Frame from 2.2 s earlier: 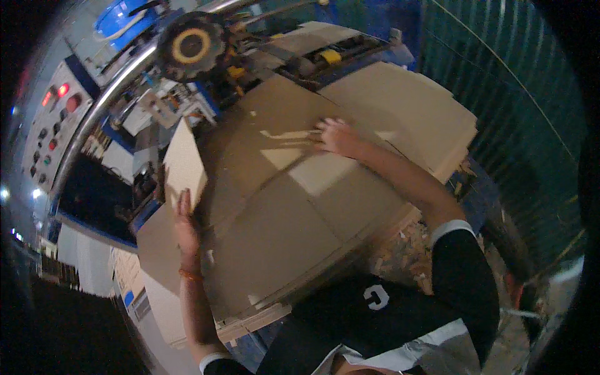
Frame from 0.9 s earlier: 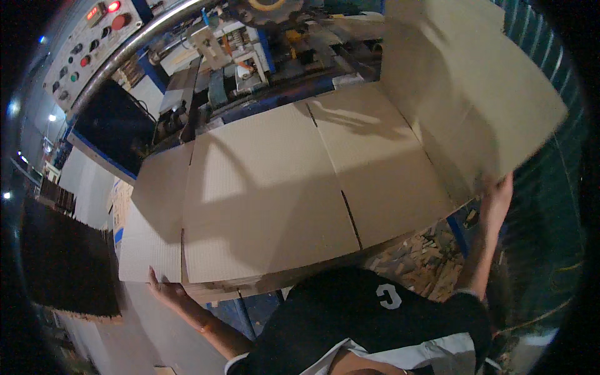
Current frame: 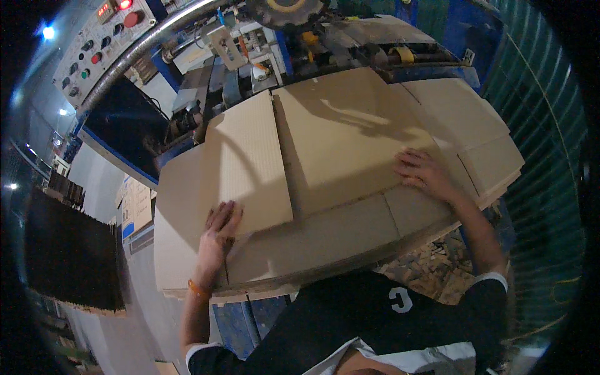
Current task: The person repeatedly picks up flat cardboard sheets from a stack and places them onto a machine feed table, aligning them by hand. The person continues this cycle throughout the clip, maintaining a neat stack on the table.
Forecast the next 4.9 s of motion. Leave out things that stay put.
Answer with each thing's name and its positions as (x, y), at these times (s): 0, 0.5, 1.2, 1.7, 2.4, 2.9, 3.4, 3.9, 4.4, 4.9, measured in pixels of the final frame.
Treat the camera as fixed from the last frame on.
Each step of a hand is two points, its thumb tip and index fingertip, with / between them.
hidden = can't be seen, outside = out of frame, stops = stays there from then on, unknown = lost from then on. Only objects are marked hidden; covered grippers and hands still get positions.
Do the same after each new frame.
brown cardboard box sheet: (314, 150) (304, 136) (310, 66) hidden hidden hidden hidden hidden hidden hidden
brown cardboard box sheet: (333, 230) (333, 230) (333, 230) (368, 155) (351, 162) (278, 201) (298, 205) (295, 177) (311, 171) (309, 171)
left hand: (230, 237)/(240, 211) (226, 215)/(229, 191) (174, 240)/(159, 239) (171, 284)/(166, 287) (159, 278)/(146, 277) (119, 237)/(116, 228) (240, 281)/(245, 264) (246, 267)/(257, 242) (214, 197)/(198, 182) (197, 175)/(195, 176)
right hand: (403, 184)/(394, 169) (394, 167)/(386, 150) (471, 154)/(480, 147) (510, 165)/(508, 165) (519, 146)/(519, 147) (516, 134)/(518, 133) (413, 254)/(408, 248) (405, 206)/(398, 181) (409, 120)/(413, 119) (411, 114)/(415, 114)

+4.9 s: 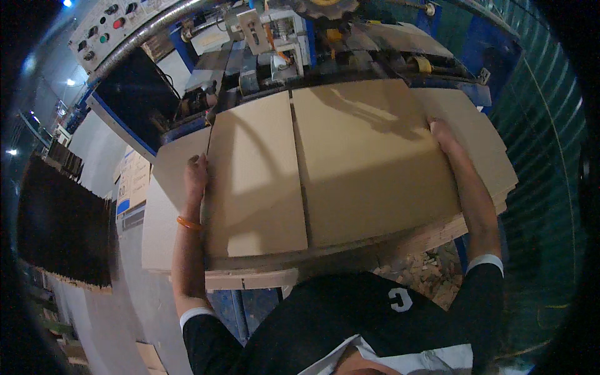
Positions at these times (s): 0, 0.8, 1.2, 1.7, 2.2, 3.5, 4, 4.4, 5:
brown cardboard box sheet: (323, 164) (326, 163) (322, 146) (327, 94) hidden hidden hidden hidden hidden
brown cardboard box sheet: hidden hidden (331, 226) (331, 226) (343, 167) (326, 162) (328, 165) (325, 167) (326, 144)
left hand: (205, 156)/(201, 157) (255, 218)/(237, 181) (246, 225)/(243, 191) (223, 178)/(206, 152) (148, 254)/(138, 261) (227, 226)/(226, 198) (218, 171)/(207, 159) (219, 171)/(209, 159) (268, 230)/(250, 178)
right hand: (423, 122)/(427, 123) (434, 186)/(436, 152) (419, 203)/(415, 171) (408, 137)/(414, 117) (482, 182)/(498, 179) (429, 159)/(431, 142) (434, 118)/(429, 124) (423, 119)/(427, 121) (414, 206)/(411, 165)

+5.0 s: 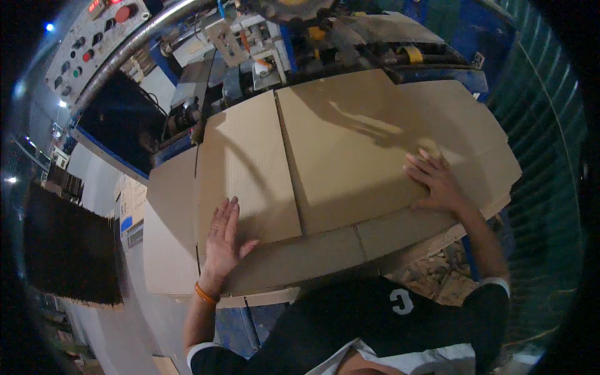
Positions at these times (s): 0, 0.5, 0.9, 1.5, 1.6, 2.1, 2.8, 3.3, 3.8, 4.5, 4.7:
brown cardboard box sheet: (314, 155) (303, 146) (311, 99) hidden hidden hidden hidden hidden hidden hidden hidden
brown cardboard box sheet: (328, 248) (328, 248) (328, 248) (343, 173) (337, 177) (327, 197) (320, 184) (325, 178) (326, 181) (320, 178) (319, 179)
left hand: (263, 249)/(238, 200) (237, 232)/(231, 212) (235, 152)/(230, 133) (160, 262)/(152, 264) (147, 271)/(144, 276) (144, 268)/(147, 262) (239, 273)/(247, 248) (201, 178)/(199, 179) (201, 178)/(203, 183) (207, 175)/(212, 180) (206, 176)/(212, 175)
right hand: (413, 210)/(407, 168) (410, 200)/(404, 159) (373, 131)/(380, 114) (478, 173)/(496, 172) (486, 169)/(502, 164) (521, 165)/(533, 147) (405, 245)/(392, 233) (429, 122)/(428, 122) (426, 122)/(430, 124) (432, 125)/(435, 125) (434, 124)/(436, 122)

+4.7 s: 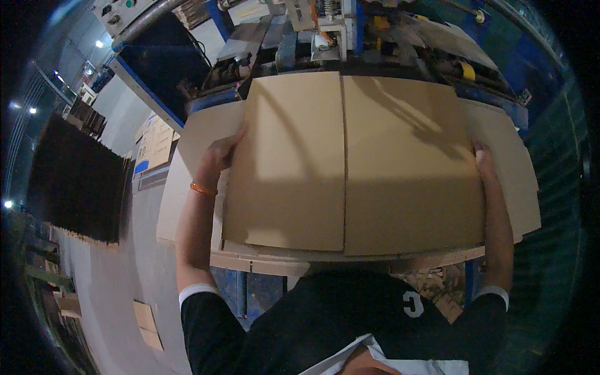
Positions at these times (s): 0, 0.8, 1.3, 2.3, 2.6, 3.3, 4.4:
brown cardboard box sheet: (356, 161) (359, 165) (364, 169) (357, 141) (349, 103) hidden hidden
brown cardboard box sheet: hidden hidden hidden (353, 227) (353, 227) (390, 163) (362, 173)
left hand: (243, 131)/(249, 132) (246, 133)/(247, 138) (290, 179)/(275, 142) (271, 206)/(272, 179) (281, 147)/(279, 121) (182, 214)/(169, 218) (265, 234)/(282, 215)
right hand: (472, 142)/(474, 142) (472, 145)/(472, 147) (456, 181)/(462, 161) (426, 210)/(433, 166) (415, 156)/(422, 127) (501, 212)/(512, 216) (433, 252)/(428, 233)

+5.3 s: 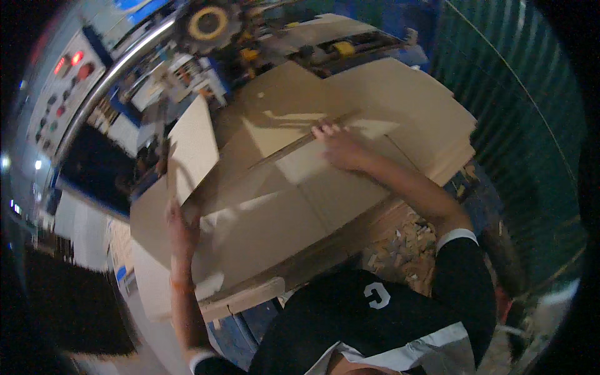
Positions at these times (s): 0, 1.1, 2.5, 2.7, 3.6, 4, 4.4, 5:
brown cardboard box sheet: (248, 131) (242, 84) hidden hidden hidden hidden hidden hidden
brown cardboard box sheet: (295, 192) (294, 171) (251, 145) (247, 134) hidden hidden hidden hidden
brown cardboard box sheet: hidden hidden (267, 208) (267, 208) (242, 203) (230, 208) (263, 207) (264, 195)
left hand: (197, 213)/(176, 198) (132, 297)/(130, 301) (209, 216)/(200, 191) (209, 192)/(202, 171) (163, 290)/(153, 306) (131, 295)/(128, 292) (225, 294)/(224, 271) (200, 264)/(193, 244)
right hand: (320, 153)/(318, 128) (457, 114)/(465, 109) (327, 169)/(314, 139) (317, 146)/(311, 120) (438, 121)/(446, 114) (464, 106)/(464, 96) (407, 229)/(394, 222) (393, 156)/(388, 142)

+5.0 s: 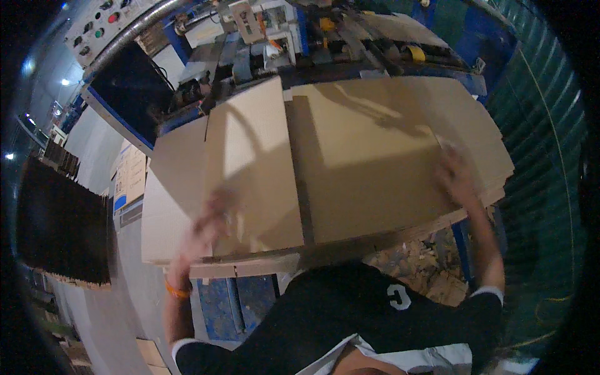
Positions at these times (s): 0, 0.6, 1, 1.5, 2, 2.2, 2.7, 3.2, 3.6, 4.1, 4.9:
brown cardboard box sheet: (321, 164) (324, 157) (327, 158) (327, 155) (322, 153) (321, 149) (307, 106) (309, 51) hidden hidden hidden
brown cardboard box sheet: hidden hidden hidden hidden hidden hidden (327, 181) (327, 181) (340, 156) (328, 168) (326, 164)
left hand: (221, 215)/(219, 192) (210, 153)/(208, 158) (214, 153)/(214, 159) (205, 157)/(205, 163) (227, 171)/(217, 160) (266, 243)/(252, 198) (237, 161)/(239, 140) (172, 211)/(152, 204) (153, 236)/(135, 241) (152, 246)/(148, 238) (215, 205)/(210, 183)
right hand: (440, 170)/(439, 155) (438, 125)/(439, 122) (441, 123)/(445, 123) (430, 125)/(432, 124) (418, 133)/(422, 116) (425, 204)/(428, 167) (406, 137)/(402, 115) (474, 170)/(488, 163) (485, 169)/(494, 169) (513, 182)/(519, 169) (447, 146)/(444, 143)

